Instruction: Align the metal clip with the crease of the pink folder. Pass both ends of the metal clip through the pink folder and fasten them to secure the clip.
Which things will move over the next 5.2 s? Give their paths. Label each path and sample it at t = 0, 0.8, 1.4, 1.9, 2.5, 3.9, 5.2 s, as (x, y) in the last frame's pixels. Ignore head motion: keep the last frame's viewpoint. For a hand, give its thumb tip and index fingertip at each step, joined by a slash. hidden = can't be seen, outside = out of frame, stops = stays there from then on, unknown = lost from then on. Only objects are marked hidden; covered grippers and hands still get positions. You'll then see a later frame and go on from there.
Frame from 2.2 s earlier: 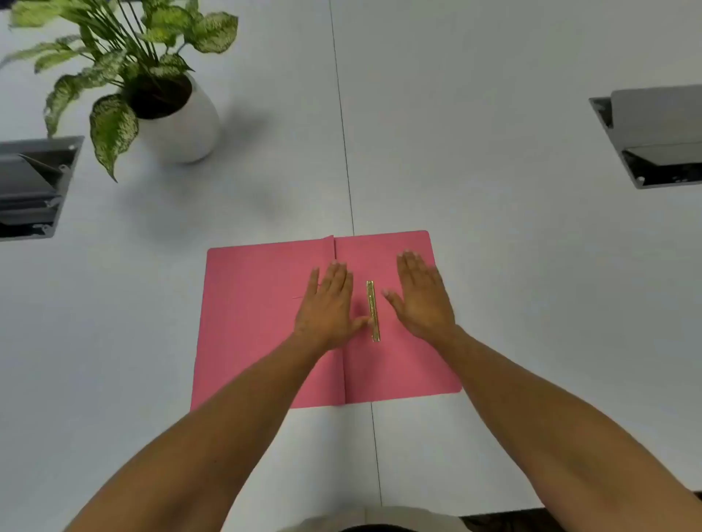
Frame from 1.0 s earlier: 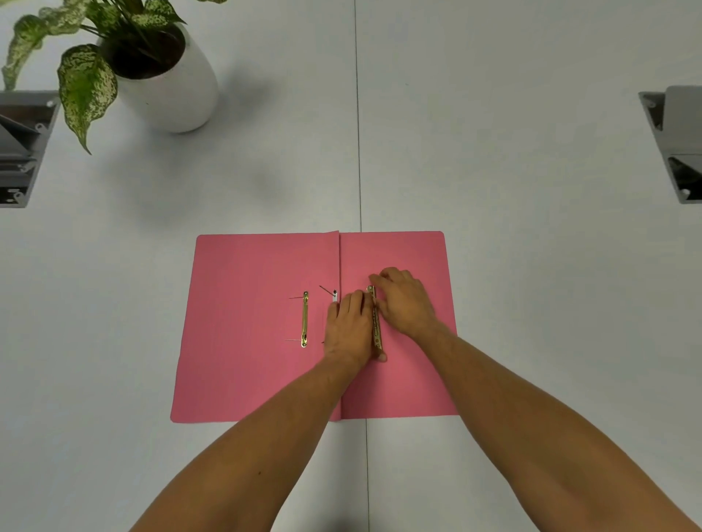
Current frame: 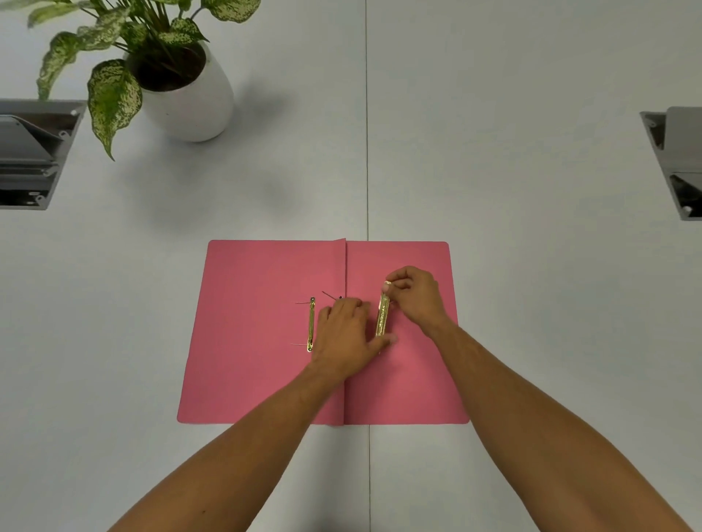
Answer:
gold metal clip bar: (383, 313) (335, 313) (337, 318) stops
left hand: (394, 335)/(369, 306) (330, 301)/(336, 295) (335, 300)/(343, 295) (337, 299)/(346, 293) (326, 351)/(333, 336) (326, 344)/(341, 337) (332, 341)/(339, 318)
right hand: (384, 288)/(388, 282) (342, 277)/(343, 273) (343, 283)/(342, 280) stops

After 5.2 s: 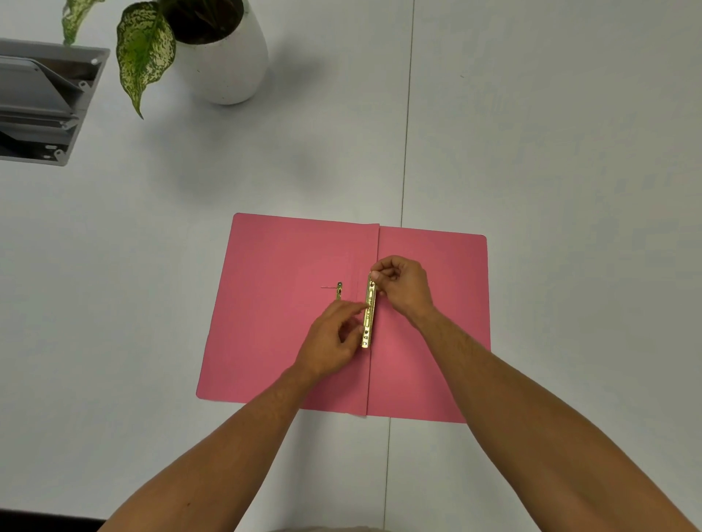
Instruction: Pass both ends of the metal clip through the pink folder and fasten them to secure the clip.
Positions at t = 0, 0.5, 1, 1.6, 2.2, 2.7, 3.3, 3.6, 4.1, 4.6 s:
right hand: (373, 276)/(373, 272) (372, 281)/(372, 277) (380, 290)/(370, 282) (368, 287)/(366, 286) (372, 285)/(369, 283) (376, 284)/(374, 278) (377, 295)/(375, 286) (378, 322)/(374, 324) (377, 350)/(370, 345) (367, 352)/(360, 346)

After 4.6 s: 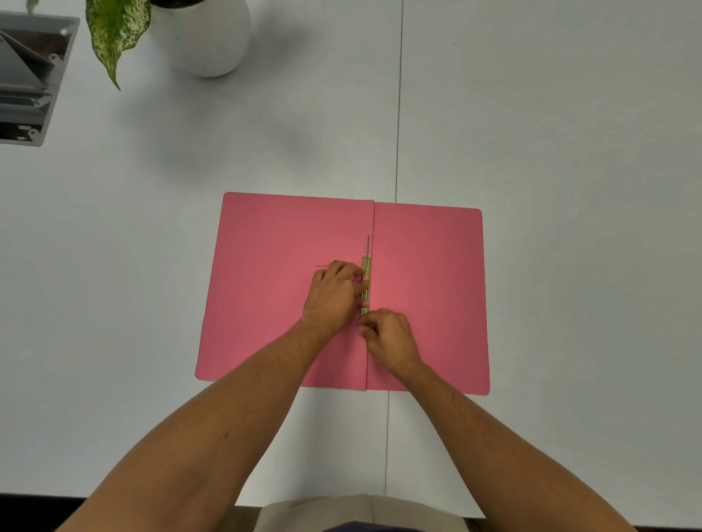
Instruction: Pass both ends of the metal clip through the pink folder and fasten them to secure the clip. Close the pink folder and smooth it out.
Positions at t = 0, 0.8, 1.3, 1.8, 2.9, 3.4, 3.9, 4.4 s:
pink folder: (348, 292) (348, 292) (348, 292) (348, 292) (348, 292) (348, 292) (352, 290) (369, 286)
left hand: (360, 298)/(365, 282) (361, 299)/(365, 281) (360, 298)/(364, 282) (358, 297)/(362, 280) (339, 290)/(337, 269) (288, 306)/(222, 294) (257, 305)/(208, 305) (262, 274)/(247, 261)
right hand: (365, 328)/(357, 323) (368, 328)/(360, 325) (372, 325)/(362, 316) (384, 344)/(369, 321) (373, 334)/(366, 325) (378, 348)/(365, 321) (389, 357)/(372, 316) (394, 332)/(380, 307)

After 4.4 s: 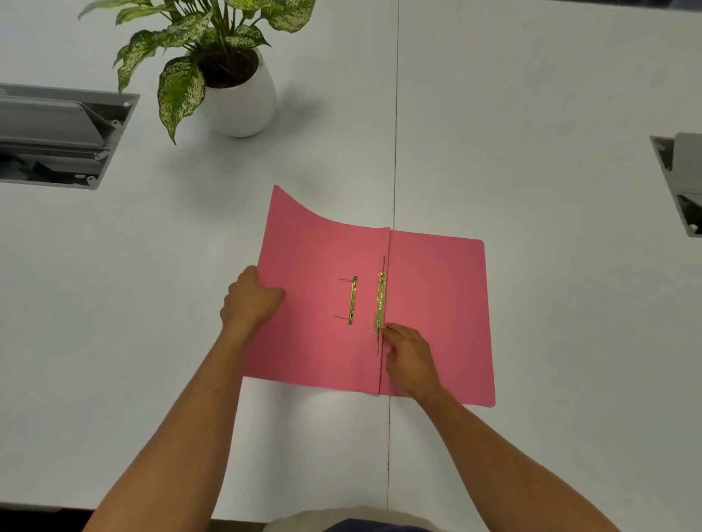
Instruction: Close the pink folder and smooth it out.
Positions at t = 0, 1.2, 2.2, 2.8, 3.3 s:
pink folder: (371, 307) (414, 311) (360, 256) (336, 198) (333, 192)
left hand: (279, 290)/(266, 280) (369, 320)/(345, 307) (306, 258)/(303, 245) (292, 197)/(287, 176) (291, 192)/(284, 187)
right hand: (394, 348)/(381, 326) (468, 319)/(464, 310) (409, 278)/(412, 269) (380, 202)/(391, 195) (376, 198)/(389, 192)

